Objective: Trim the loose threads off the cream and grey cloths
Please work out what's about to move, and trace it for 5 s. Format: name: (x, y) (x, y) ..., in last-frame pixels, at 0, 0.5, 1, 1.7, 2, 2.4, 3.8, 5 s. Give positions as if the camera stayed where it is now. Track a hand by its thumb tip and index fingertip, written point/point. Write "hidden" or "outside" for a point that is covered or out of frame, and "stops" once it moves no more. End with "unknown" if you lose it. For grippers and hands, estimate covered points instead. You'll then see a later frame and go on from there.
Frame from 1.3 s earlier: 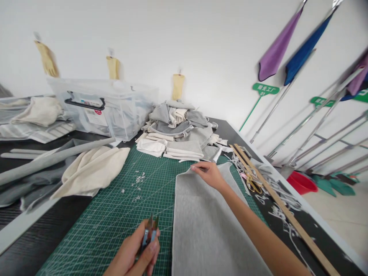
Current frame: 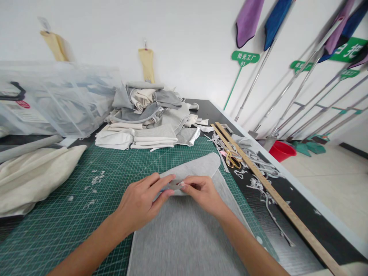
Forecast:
blue-handled thread snips: (169, 186) (172, 188) (172, 188) (173, 189) (173, 189) (174, 188) (112, 164) (134, 208)
left hand: (170, 191)/(174, 176) (172, 194)/(177, 178) (171, 193)/(176, 178) (171, 194)/(177, 180) (171, 194)/(177, 180) (173, 193)/(177, 180) (110, 170)/(117, 160) (150, 213)/(154, 185)
right hand: (179, 185)/(177, 191) (179, 188)/(181, 197) (181, 188)/(183, 198) (182, 190)/(191, 201) (182, 190)/(190, 201) (182, 190)/(181, 198) (183, 184)/(177, 186) (175, 191)/(170, 191)

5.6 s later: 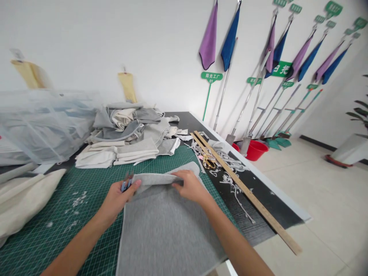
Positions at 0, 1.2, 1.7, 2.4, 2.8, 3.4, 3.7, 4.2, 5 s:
grey hemmed cloth: (167, 222) (174, 213) (175, 212) (186, 211) (193, 207) (188, 203) stops
blue-handled thread snips: (127, 182) (114, 177) (134, 176) (171, 175) (188, 167) (186, 162) (189, 166) stops
left hand: (140, 181)/(130, 194) (129, 177)/(114, 189) unknown
right hand: (173, 185)/(168, 177) (199, 158)/(195, 160) (198, 160)/(195, 167) (196, 162)/(192, 166) (197, 164)/(193, 167) (196, 164)/(192, 167) (196, 165)/(193, 165) (197, 165)/(191, 166) (196, 168)/(191, 167)

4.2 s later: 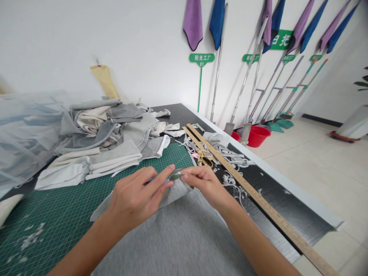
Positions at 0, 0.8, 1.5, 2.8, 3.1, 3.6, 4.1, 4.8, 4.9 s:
blue-handled thread snips: (170, 178) (168, 179) (169, 179) (168, 186) stops
left hand: (165, 182)/(174, 166) (166, 186)/(173, 169) (166, 187)/(174, 169) (166, 192)/(176, 176) (166, 192)/(175, 177) (163, 193)/(175, 178) (166, 192)/(176, 177) stops
right hand: (181, 177)/(174, 178) (180, 181)/(174, 180) (181, 180)/(176, 183) (180, 187)/(176, 189) (179, 187)/(174, 189) (180, 188)/(176, 190) (181, 188)/(176, 189) (179, 190)/(178, 188) (179, 190)/(178, 188)

